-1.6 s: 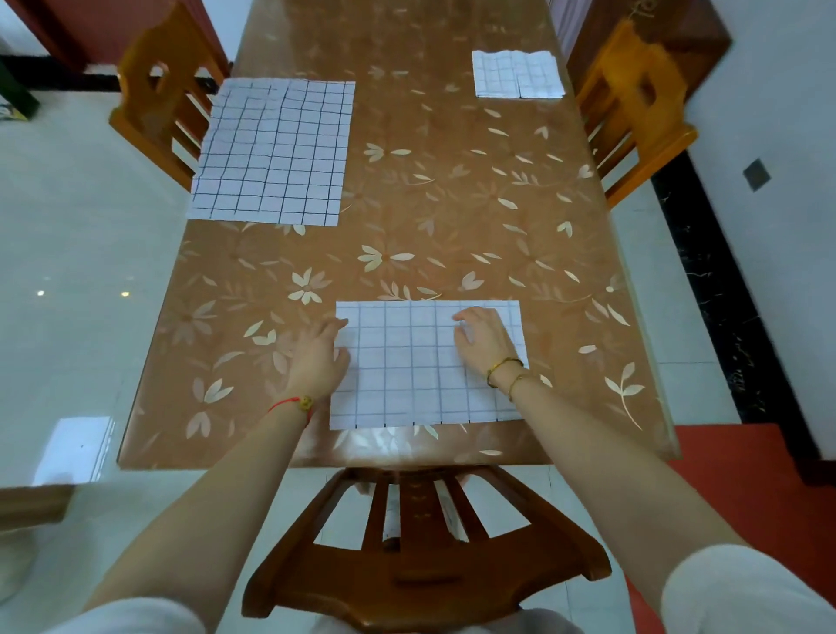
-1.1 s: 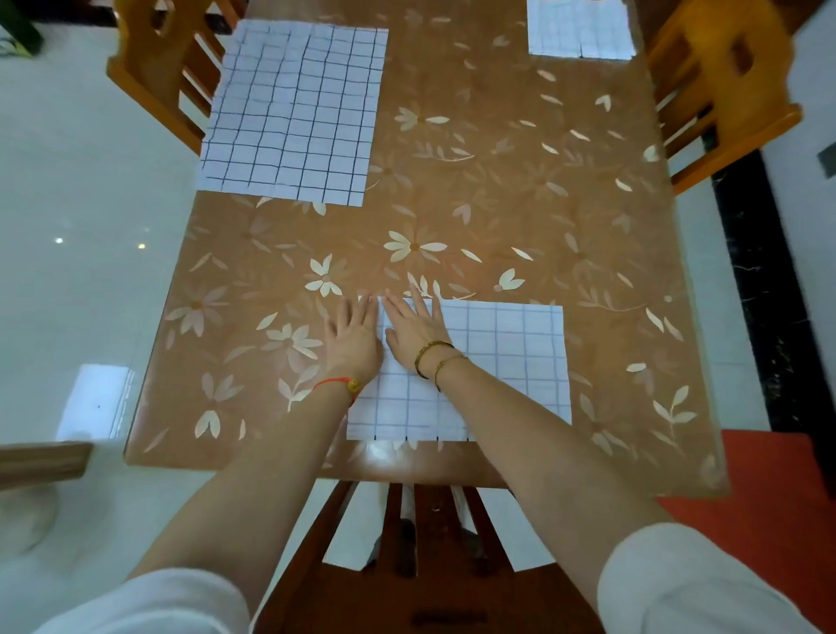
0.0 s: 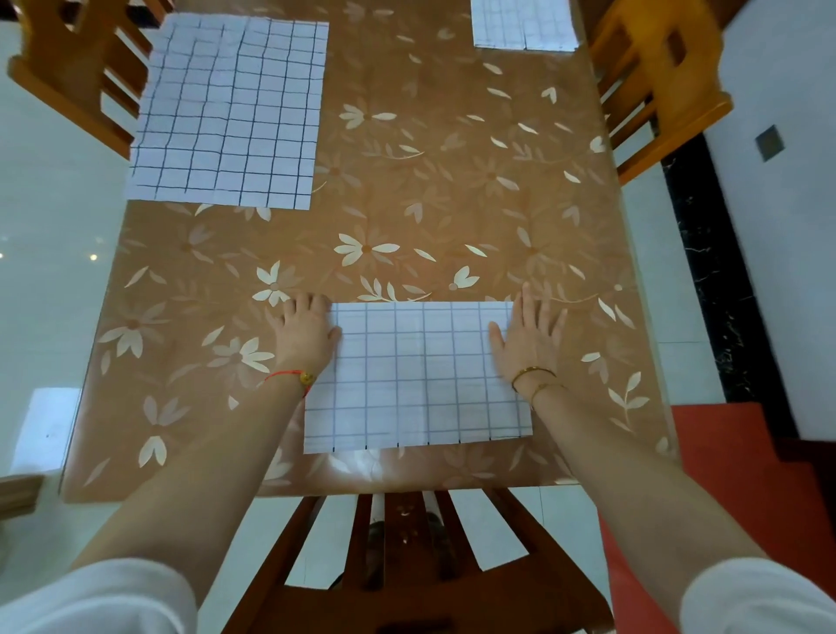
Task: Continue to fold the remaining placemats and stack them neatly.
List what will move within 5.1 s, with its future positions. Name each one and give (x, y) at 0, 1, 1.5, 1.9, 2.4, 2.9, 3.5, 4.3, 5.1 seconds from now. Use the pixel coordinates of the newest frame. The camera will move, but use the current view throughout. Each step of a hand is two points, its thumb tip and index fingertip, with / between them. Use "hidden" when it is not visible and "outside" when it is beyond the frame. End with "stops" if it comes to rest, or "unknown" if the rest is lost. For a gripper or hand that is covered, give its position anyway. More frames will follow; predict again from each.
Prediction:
white placemat with blue grid: (419, 374) (416, 375) (418, 383) (441, 380) (465, 377) (463, 375) (428, 412) (420, 413) (419, 416)
left hand: (335, 331)/(322, 308) (332, 359)/(319, 341) (408, 334)/(399, 298) unknown
right hand: (494, 323)/(522, 299) (415, 353)/(425, 307) (409, 362)/(418, 318) unknown

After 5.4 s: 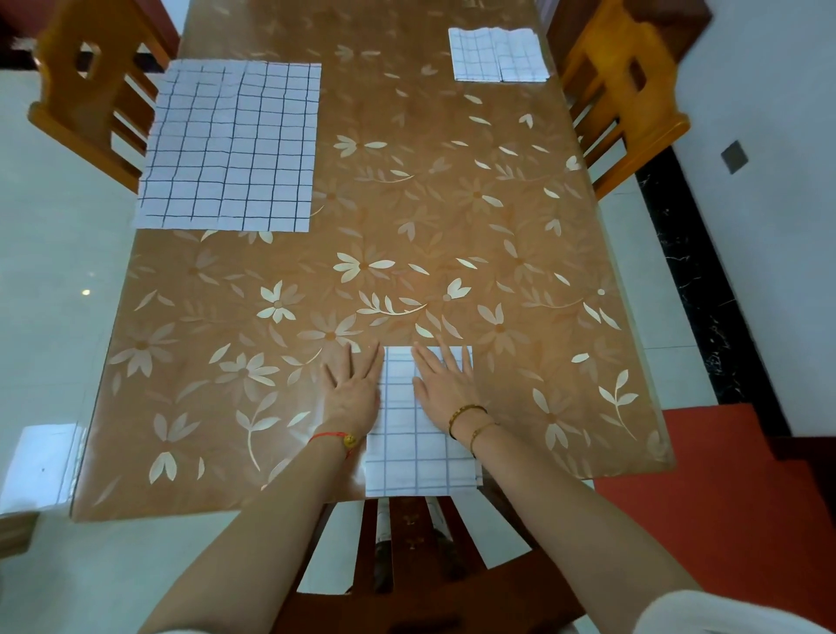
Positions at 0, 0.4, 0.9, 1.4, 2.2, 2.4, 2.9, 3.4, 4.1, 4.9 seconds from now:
white placemat with blue grid: (421, 421) (421, 421) (421, 421) (421, 421) (421, 421) (421, 421) (421, 419) (422, 418) (423, 444) (413, 433)
left hand: (374, 385)/(380, 343) (375, 382)/(374, 346) (369, 393)/(374, 357) (322, 505)/(355, 444) (351, 455)/(367, 437) (366, 421)/(367, 402) (371, 409)/(366, 396) (372, 407)/(367, 393) (359, 417)/(366, 414) (355, 409)/(363, 395)
right hand: (417, 376)/(416, 345) (452, 366)/(459, 337) (406, 379)/(402, 349) (409, 380)/(403, 350) (420, 394)/(413, 375) (440, 402)/(439, 404) (455, 405)/(443, 404) (460, 409)/(442, 408) (504, 385)/(474, 400) (457, 397)/(455, 397)

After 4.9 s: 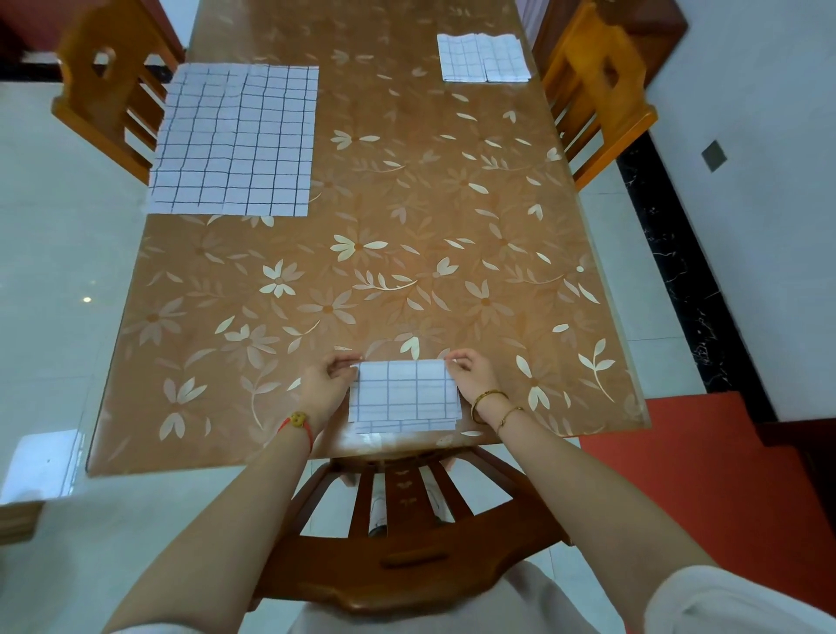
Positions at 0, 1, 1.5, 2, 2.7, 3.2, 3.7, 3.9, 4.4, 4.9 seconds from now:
left hand: (350, 371)/(358, 359) (352, 412)/(373, 403) (353, 402)/(356, 364) (354, 412)/(358, 368) (353, 407)/(361, 365) (354, 422)/(361, 382) (345, 480)/(361, 438) (349, 469)/(358, 426) (356, 482)/(360, 427) (355, 491)/(361, 428)
right hand: (446, 361)/(444, 362) (452, 372)/(441, 368) (405, 387)/(400, 358) (386, 397)/(381, 366) (405, 397)/(399, 364) (396, 406)/(393, 370) (401, 405)/(393, 372) (395, 423)/(383, 387) (390, 464)/(381, 432) (445, 455)/(433, 431)

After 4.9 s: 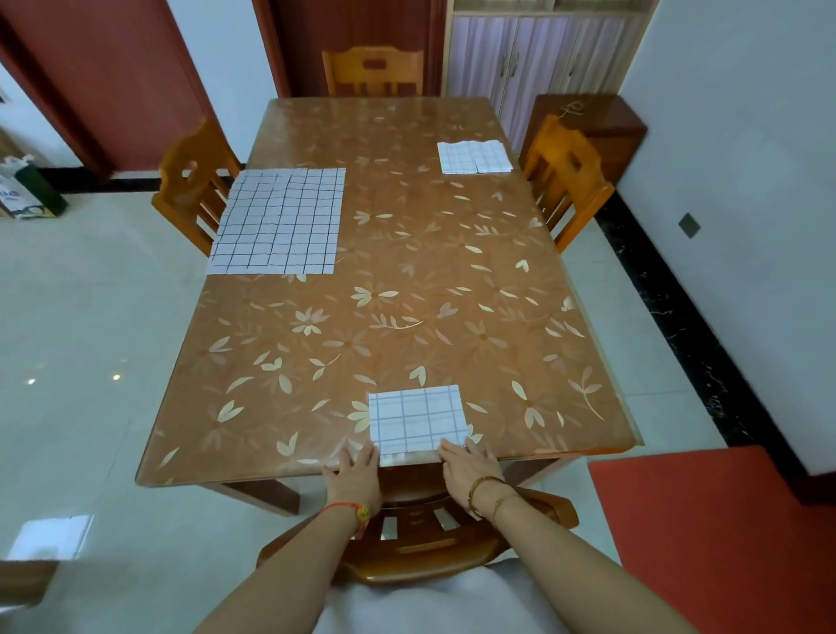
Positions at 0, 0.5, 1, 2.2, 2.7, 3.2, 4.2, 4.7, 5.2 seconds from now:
white placemat with blue grid: (417, 420) (417, 420) (419, 419) (418, 422) (421, 422) (421, 427) (520, 441) (678, 504) outside
left hand: (368, 497)/(375, 441) (378, 471)/(380, 453) (368, 434)/(359, 428) (368, 405)/(371, 396) (367, 411)/(372, 398) (372, 412)/(377, 405) (483, 425)/(484, 426) (638, 468)/(644, 469) (799, 527)/(818, 536)
right hand: (449, 462)/(439, 445) (471, 446)/(464, 458) (475, 410)/(468, 415) (461, 388)/(454, 386) (462, 387)/(460, 387) (464, 405)/(462, 397) (583, 434)/(574, 438) (759, 538)/(730, 543) outside

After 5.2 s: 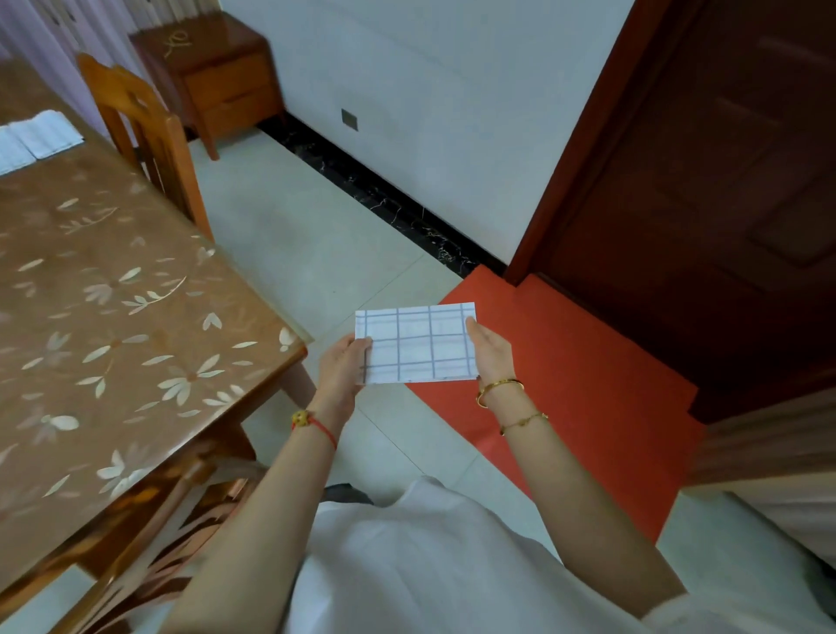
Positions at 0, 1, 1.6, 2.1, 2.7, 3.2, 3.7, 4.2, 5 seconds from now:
white placemat with blue grid: (415, 344) (449, 192) (440, 129) (428, 102) (343, 57) (286, 44) (225, 9) outside (32, 9)
left hand: (367, 341)/(375, 339) (411, 193)/(418, 190) (406, 139)/(411, 135) (399, 117)/(402, 114) (315, 71)/(319, 67) (262, 59)/(263, 57) (205, 22)/(206, 17) (150, 13)/(150, 12) (22, 28)/(16, 27)
right hand: (466, 322)/(457, 343) (485, 187)/(475, 189) (463, 119)/(456, 126) (446, 92)/(443, 95) (362, 51)/(359, 53) (306, 34)/(304, 44) outside/(251, 23) outside (43, 12)/(40, 10)

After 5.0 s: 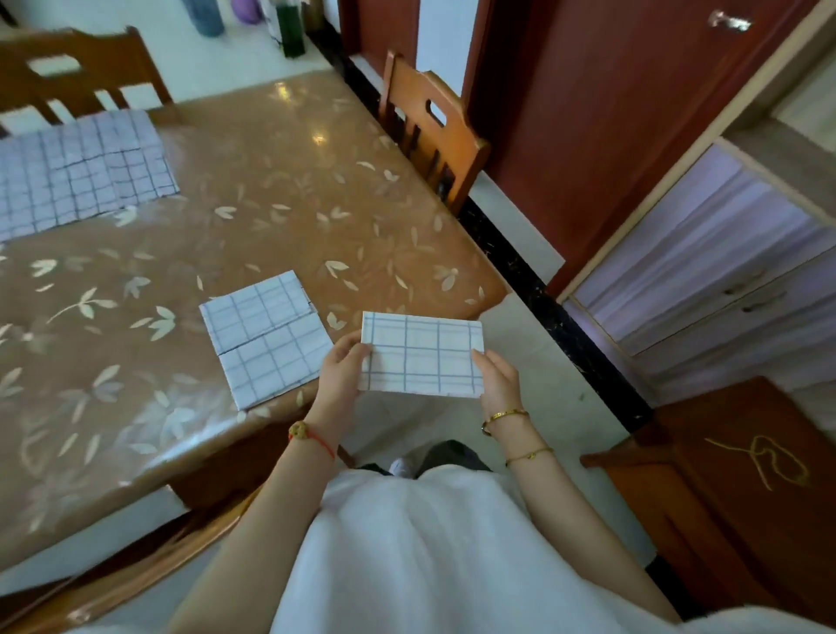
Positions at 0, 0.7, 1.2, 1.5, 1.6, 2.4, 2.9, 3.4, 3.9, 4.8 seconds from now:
white placemat with blue grid: (422, 354) (386, 291) (354, 272) (342, 265) (342, 267) stops
left hand: (369, 345)/(378, 335) (344, 306)/(337, 296) (309, 281)/(302, 275) (305, 288)/(294, 274) (305, 290)/(296, 277) (303, 289)/(296, 287) (307, 294)/(304, 288) (309, 293)/(308, 288) (346, 279)/(344, 272) (540, 243)/(545, 241)
right hand: (469, 354)/(460, 353) (423, 271)/(419, 275) (393, 257)/(389, 260) (378, 247)/(374, 251) (377, 248)/(373, 251) (368, 248)/(371, 259) (379, 255)/(375, 256) (384, 245)/(380, 246) (424, 246)/(412, 249) (640, 247)/(623, 246)

